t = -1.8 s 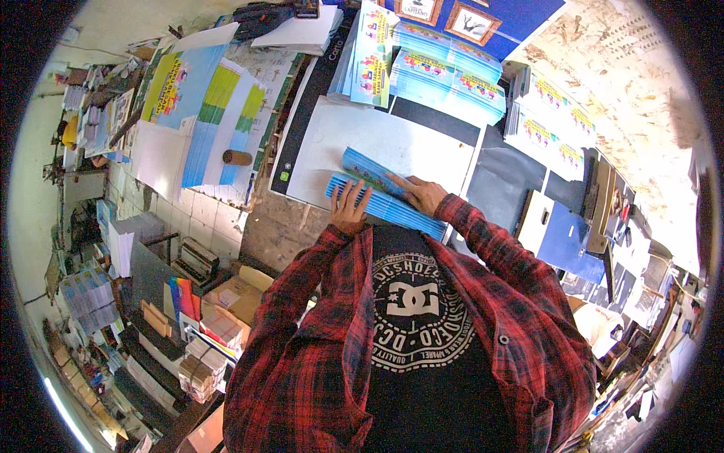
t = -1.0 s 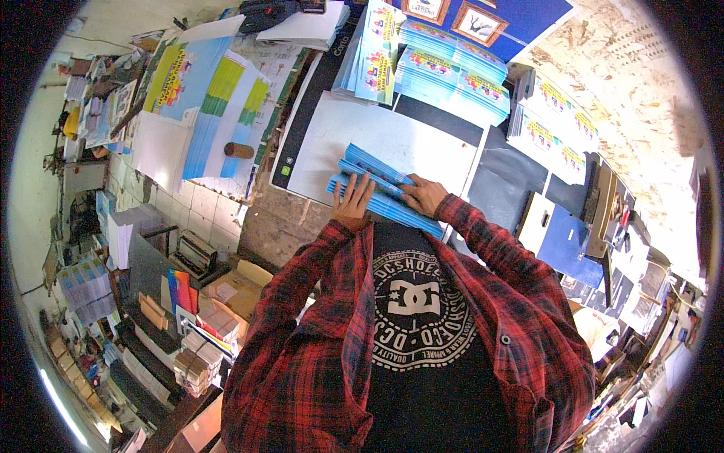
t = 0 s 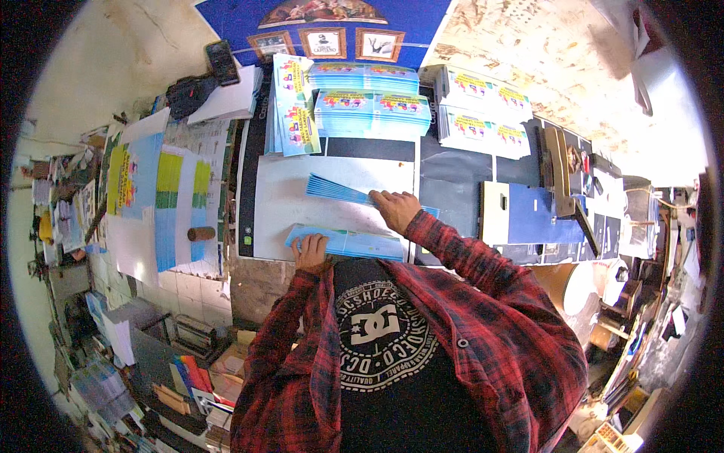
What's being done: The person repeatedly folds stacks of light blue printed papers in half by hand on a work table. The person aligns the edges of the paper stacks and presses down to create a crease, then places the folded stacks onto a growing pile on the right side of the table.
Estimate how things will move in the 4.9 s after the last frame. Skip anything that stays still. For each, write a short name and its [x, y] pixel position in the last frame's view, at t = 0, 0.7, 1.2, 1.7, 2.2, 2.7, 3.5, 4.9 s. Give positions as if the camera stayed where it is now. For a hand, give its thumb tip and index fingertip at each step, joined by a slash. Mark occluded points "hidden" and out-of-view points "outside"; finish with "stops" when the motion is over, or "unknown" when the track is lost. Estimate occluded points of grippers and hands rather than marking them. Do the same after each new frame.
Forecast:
bundle of light blue printed booklets: [364, 197] [486, 133] [474, 132] [486, 124] stops
thin bundle of light blue printed booklets: [345, 243] [343, 243] [339, 240] [340, 239] [352, 225] [371, 181] [378, 114] [387, 111]
left hand: [322, 245]/[323, 237] [325, 252]/[321, 236] [320, 248]/[317, 236] [318, 248]/[314, 238] [332, 233]/[331, 225] [283, 185]/[269, 168] [290, 185]/[286, 176] [271, 248]/[262, 236]
right hand: [382, 207]/[374, 195] [503, 146]/[503, 131] [485, 132]/[480, 114] [497, 151]/[475, 156] [402, 212]/[411, 177] [400, 190]/[404, 185] [377, 124]/[379, 148] [394, 105]/[386, 103]

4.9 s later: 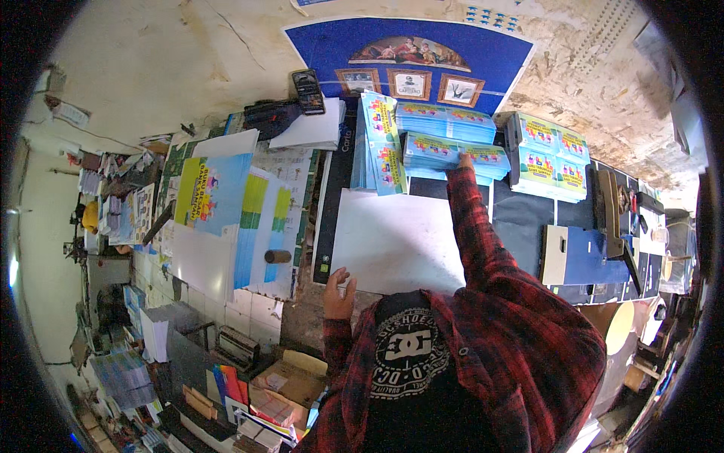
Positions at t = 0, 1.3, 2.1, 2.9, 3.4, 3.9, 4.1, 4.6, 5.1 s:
bundle of light blue printed booklets: hidden [436, 245] [439, 231] [438, 228] [437, 228] [438, 229] [440, 229] [441, 230] [489, 219]
left hand: [353, 280]/[343, 268] [411, 268]/[430, 243] [410, 276]/[428, 242] [412, 260]/[427, 239] [411, 261]/[426, 243] [413, 260]/[427, 242] [411, 261]/[425, 242] [411, 261]/[417, 250] [405, 270]/[414, 252]
right hand: [463, 149]/[455, 146] [454, 255]/[454, 244] [456, 254]/[451, 243] [453, 255]/[452, 248] [453, 256]/[453, 247] [456, 251]/[456, 244] [454, 250]/[455, 246] [448, 241]/[448, 230] [487, 232]/[490, 221]

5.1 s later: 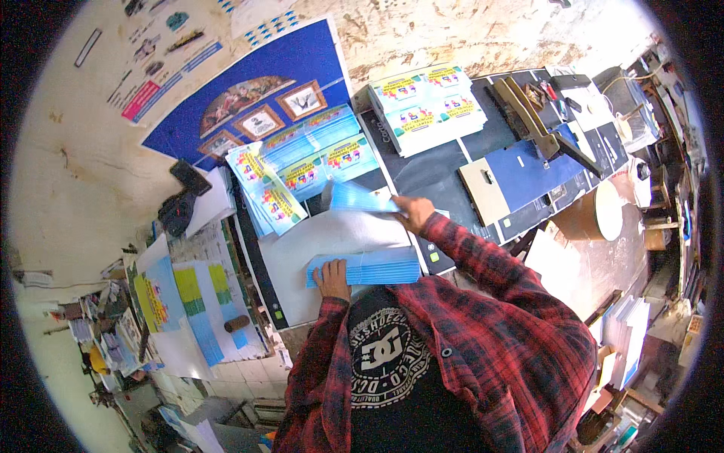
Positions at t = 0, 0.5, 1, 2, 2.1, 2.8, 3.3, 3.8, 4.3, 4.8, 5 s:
bundle of light blue printed booklets: [379, 204] [442, 115] [435, 114] stops
stack of folded light blue booklets: [364, 268] [359, 267] [362, 265] [337, 282] [336, 282] [269, 302] [265, 294] [292, 295] [286, 315] [290, 348] [278, 336]
bundle of light blue printed booklets: [265, 188] [265, 188] [265, 188] [263, 186] [264, 184] [273, 173] [282, 167] [262, 190] [258, 190] [267, 176] [267, 175]
left hand: [345, 282]/[343, 262] [341, 282]/[340, 261] [344, 276]/[341, 256] [325, 293]/[323, 286] [324, 293]/[321, 285] [280, 317]/[271, 315] [279, 307]/[273, 305] [292, 292]/[281, 302] [297, 326]/[285, 329] [310, 363]/[296, 364] [293, 357]/[283, 355]
right hand: [395, 211]/[393, 200] [442, 114]/[442, 124] [400, 175]/[411, 183] [268, 205]/[291, 173] [263, 204]/[289, 169] [259, 176]/[287, 153] [276, 168]/[283, 152] [285, 285]/[290, 280] [260, 225]/[281, 190] [260, 201]/[267, 170] [265, 191]/[271, 165]

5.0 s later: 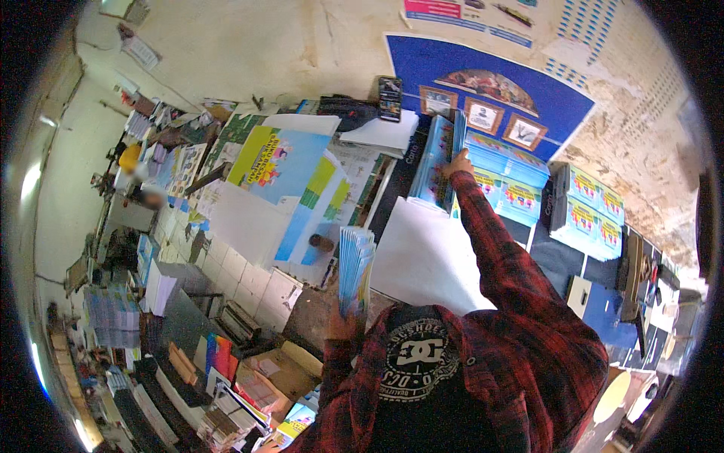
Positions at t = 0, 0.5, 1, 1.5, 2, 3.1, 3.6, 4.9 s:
stack of folded light blue booklets: [354, 281] [422, 234] [491, 264] [469, 283] [462, 291] [458, 276] [466, 260] [459, 283]
bundle of light blue printed booklets: [456, 156] [507, 227] [479, 290] [467, 291] [460, 298] [456, 283] [464, 268] hidden
left hand: [351, 308]/[340, 297] [414, 254]/[404, 239] [491, 285]/[485, 250] [459, 294]/[471, 271] [421, 266]/[428, 258] [426, 276]/[423, 255] [429, 270]/[415, 239] [442, 283]/[463, 262]
right hand: [443, 165]/[463, 152] [505, 236]/[521, 224] [464, 300]/[464, 285] [489, 303]/[491, 270] [543, 269]/[514, 282] [499, 297]/[503, 277] [492, 285]/[511, 267] [482, 279]/[490, 274]

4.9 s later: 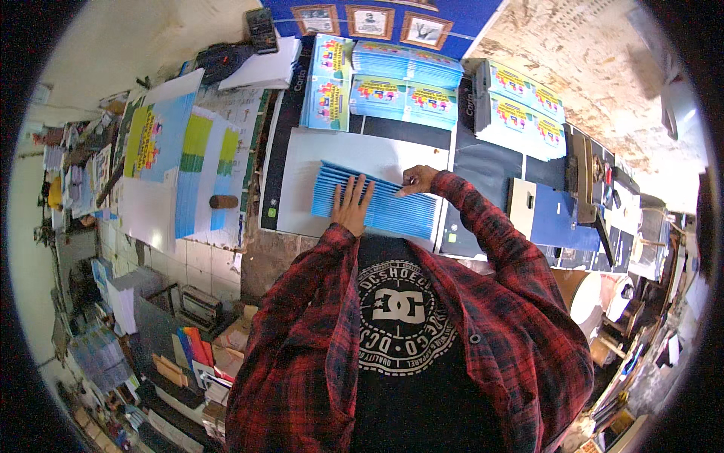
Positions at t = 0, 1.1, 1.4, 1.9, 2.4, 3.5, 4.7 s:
bundle of light blue printed booklets: hidden [363, 165] [364, 166] [363, 168] [364, 171] [428, 174] [471, 198]
left hand: [357, 210]/[371, 182] [359, 204]/[367, 181] [358, 203]/[368, 181] [357, 205]/[367, 181] [359, 205]/[367, 182] [353, 220]/[359, 195] [352, 219]/[357, 192]
right hand: [400, 196]/[409, 188] [399, 187]/[389, 176] [398, 194]/[390, 182] [397, 196]/[389, 183] [396, 201]/[391, 182] [440, 197]/[444, 187] [386, 201]/[397, 194]

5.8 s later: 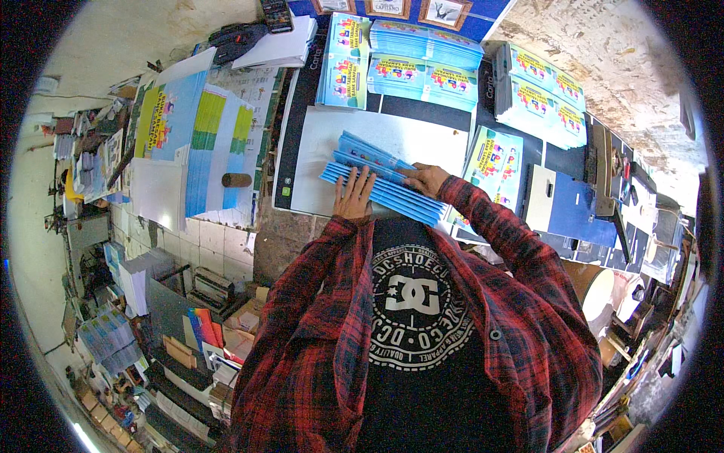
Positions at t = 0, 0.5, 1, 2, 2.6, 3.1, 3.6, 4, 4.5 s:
stack of folded light blue booklets: [382, 193] [381, 193] [382, 186] [444, 148] [459, 173] [466, 175] [440, 152] [415, 170] [416, 180]
bundle of light blue printed booklets: [489, 179] [489, 179] [489, 179] [489, 179] [493, 183] [478, 180] [444, 159] [416, 177] [416, 187]
few light blue printed booklets: hidden hidden [376, 200] [342, 152] [319, 165] stops
left hand: [365, 201]/[373, 174] [364, 199]/[374, 173] [365, 198]/[373, 172] [378, 155]/[353, 115] [457, 174]/[451, 176] [460, 177]/[442, 162] [432, 168]/[427, 141] [415, 184]/[417, 152] [394, 184]/[398, 170]
right hand: [406, 182]/[397, 171] [403, 197]/[398, 181] [401, 199]/[398, 181] [480, 157]/[472, 144] [507, 184]/[515, 189] [472, 178]/[473, 183] [510, 174]/[510, 165] [437, 203]/[446, 152] [463, 193]/[465, 174]

